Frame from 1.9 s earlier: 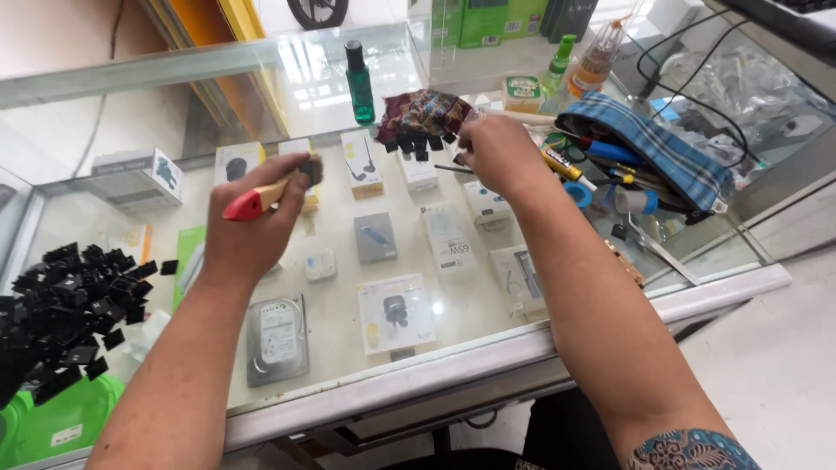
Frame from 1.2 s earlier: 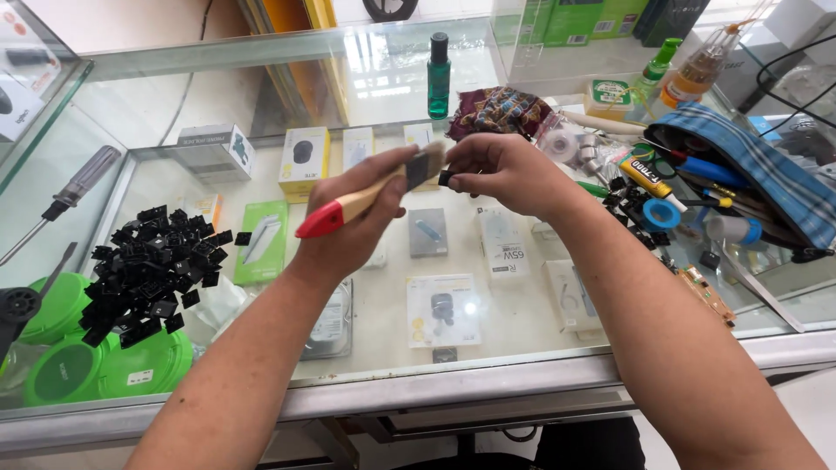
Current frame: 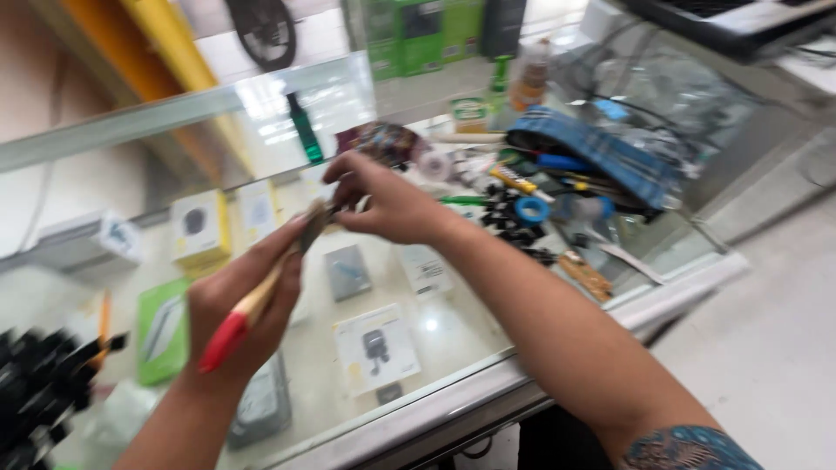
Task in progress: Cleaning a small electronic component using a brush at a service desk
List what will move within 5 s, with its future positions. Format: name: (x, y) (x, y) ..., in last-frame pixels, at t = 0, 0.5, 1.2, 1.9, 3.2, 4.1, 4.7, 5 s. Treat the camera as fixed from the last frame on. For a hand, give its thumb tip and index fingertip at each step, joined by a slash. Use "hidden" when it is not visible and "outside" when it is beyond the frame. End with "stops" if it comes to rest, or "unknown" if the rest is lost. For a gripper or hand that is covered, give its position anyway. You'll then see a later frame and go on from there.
wooden paintbrush with red tip: (264, 292) (276, 274) (280, 273) (264, 273) (282, 277) (269, 280) (274, 267) (282, 270)
small black keycap: (332, 210) (329, 219) (337, 201) (330, 211) (328, 193) (333, 178) (326, 187) (324, 190)
left hand: (294, 259)/(302, 225) (291, 258)/(298, 225) (296, 253)/(300, 217) (293, 261)/(288, 215) (293, 252)/(296, 220) (292, 252)/(294, 215) (289, 252)/(291, 216) (296, 253)/(299, 219)
right hand: (331, 219)/(325, 185) (338, 223)/(325, 211) (347, 210)/(330, 165) (336, 216)/(317, 177) (329, 200)/(317, 179) (342, 178)/(323, 154) (331, 202)/(324, 179) (327, 196)/(319, 175)

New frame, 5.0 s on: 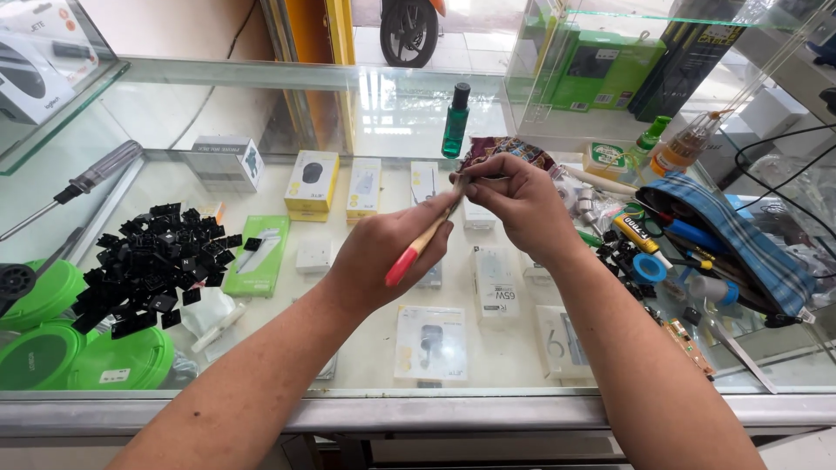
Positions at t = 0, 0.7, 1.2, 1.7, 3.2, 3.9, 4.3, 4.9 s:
wooden paintbrush with red tip: (426, 235) (426, 245) (405, 230) (418, 249) (423, 242) (414, 245) (414, 247) (401, 226)
small black keycap: (468, 183) (473, 184) (492, 269) (466, 205) (468, 193) (476, 187) (469, 216) (473, 214)
left hand: (444, 225)/(457, 198) (447, 229)/(458, 203) (433, 220)/(450, 197) (441, 236)/(459, 218) (444, 232)/(455, 210) (443, 228)/(457, 201) (443, 230)/(460, 205) (425, 211)/(446, 194)
right hand: (469, 189)/(468, 169) (482, 184)/(480, 164) (502, 260)/(487, 250) (468, 206)/(465, 193) (473, 197)/(467, 179) (479, 195)/(471, 174) (466, 220)/(466, 205) (475, 220)/(473, 207)

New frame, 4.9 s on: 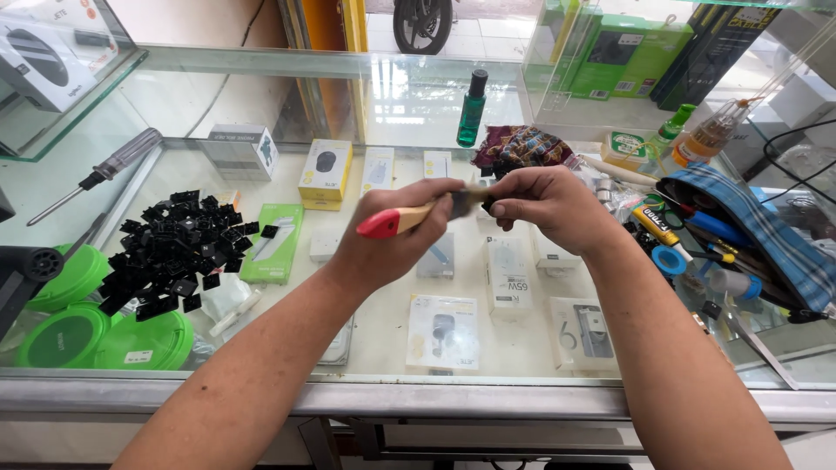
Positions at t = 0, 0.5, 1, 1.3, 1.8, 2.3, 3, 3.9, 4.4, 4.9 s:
wooden paintbrush with red tip: (418, 214) (415, 213) (413, 208) (419, 207) (426, 193) (454, 162) (456, 197) (378, 175) (416, 184) (466, 198)
small black keycap: (489, 204) (496, 184) (488, 182) (495, 192) (488, 195) (238, 253) hidden hidden hidden hidden
small black keycap: hidden hidden hidden hidden hidden hidden hidden (529, 176) (526, 169) (510, 171)
left hand: (442, 200)/(463, 183) (443, 200)/(459, 181) (442, 197)/(457, 173) (441, 193)/(460, 169) (442, 192)/(451, 165) (475, 222)/(475, 166) (441, 183)/(471, 164) (404, 172)/(410, 149) (447, 174)/(454, 160) (488, 190)/(499, 154)
right hand: (490, 210)/(489, 196) (503, 190)/(490, 168) (500, 187)/(489, 167) (497, 190)/(481, 165) (502, 197)/(491, 135) (244, 266)/(225, 259) (215, 243)/(195, 254) (527, 186)/(527, 176) (522, 179)/(534, 146) (516, 175)/(508, 156)

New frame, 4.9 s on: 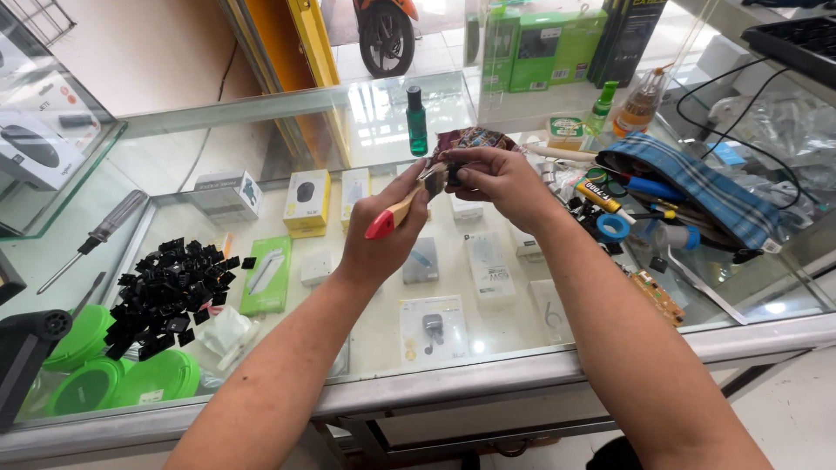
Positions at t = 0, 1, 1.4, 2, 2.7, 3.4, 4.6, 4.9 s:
wooden paintbrush with red tip: (404, 205) (419, 220) (420, 214) (397, 193) (409, 207) (404, 201) (416, 207) (421, 220)
small black keycap: (453, 174) (450, 179) (449, 181) (468, 163) (455, 164) (464, 161) (460, 162) (467, 158)
left hand: (421, 194)/(425, 161) (434, 205)/(443, 187) (433, 203)/(439, 191) (420, 189)/(419, 163) (428, 197)/(428, 171) (418, 193)/(422, 172) (429, 209)/(438, 172) (434, 216)/(444, 194)
right hand: (458, 176)/(449, 160) (459, 178)/(450, 164) (454, 182)/(446, 167) (476, 162)/(465, 144) (457, 170)/(453, 145) (470, 164)/(458, 142) (458, 168)/(460, 150) (464, 165)/(465, 145)

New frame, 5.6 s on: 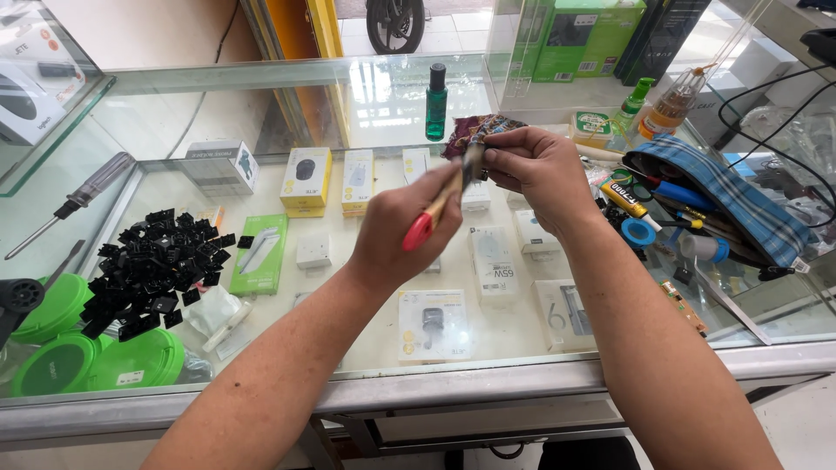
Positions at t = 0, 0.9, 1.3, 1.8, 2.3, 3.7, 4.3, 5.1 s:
wooden paintbrush with red tip: (443, 198) (423, 187) (436, 198) (435, 187) (441, 201) (450, 197) (448, 191) (402, 183)
small black keycap: (483, 154) (484, 153) (480, 160) (481, 157) (483, 153) (214, 240) hidden hidden
left hand: (455, 195)/(465, 164) (439, 179)/(449, 158) (451, 192)/(458, 168) (450, 186)/(462, 150) (456, 197)/(468, 171) (456, 172)/(460, 136) (463, 200)/(463, 149) (418, 183)/(425, 170)
right hand: (482, 154)/(485, 138) (485, 155)/(483, 137) (479, 162)/(481, 133) (485, 159)/(482, 134) (488, 162)/(494, 118) (233, 244)/(211, 244) (185, 215)/(158, 223) (619, 252)/(611, 250)

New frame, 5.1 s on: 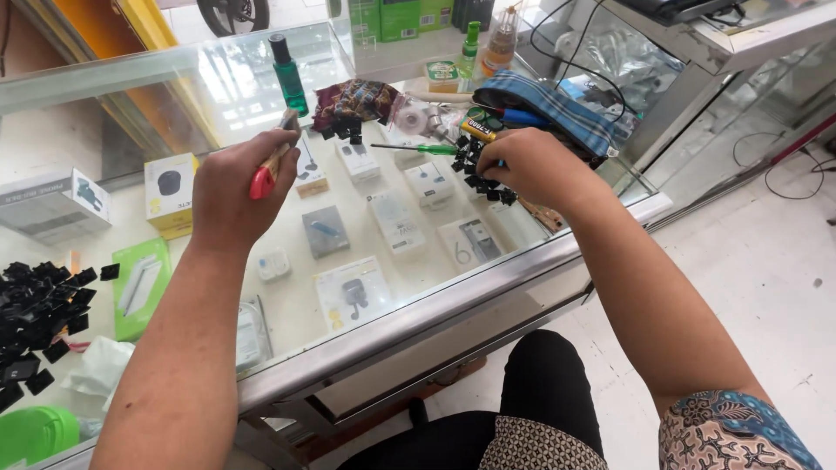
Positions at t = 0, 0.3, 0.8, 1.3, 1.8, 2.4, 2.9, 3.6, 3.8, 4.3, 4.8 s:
wooden paintbrush with red tip: (274, 159) (276, 161) (272, 162) (253, 156) (256, 150) (282, 163) (252, 146) (286, 163) (276, 153) (299, 164) (298, 164)
small black keycap: hidden hidden (496, 164) (322, 142) (331, 144) (347, 150) (342, 134) (345, 147) (343, 130) (353, 138) (351, 144)
left hand: (291, 155)/(293, 141) (290, 157)/(293, 141) (286, 158)/(291, 140) (268, 140)/(274, 115) (276, 140)/(288, 122) (289, 147)/(301, 127) (264, 133)/(268, 111) (295, 153)/(308, 127) (295, 154)/(309, 125) (313, 157)/(325, 128) (309, 158)/(323, 134)
right hand: (488, 174)/(482, 174) (489, 175)/(479, 175) (493, 175)/(490, 168) (325, 144)/(316, 128) (336, 150)/(329, 138) (346, 151)/(337, 141) (347, 144)/(338, 124) (345, 144)/(330, 132) (351, 134)/(336, 121) (353, 138)/(341, 127) (352, 149)/(339, 140)

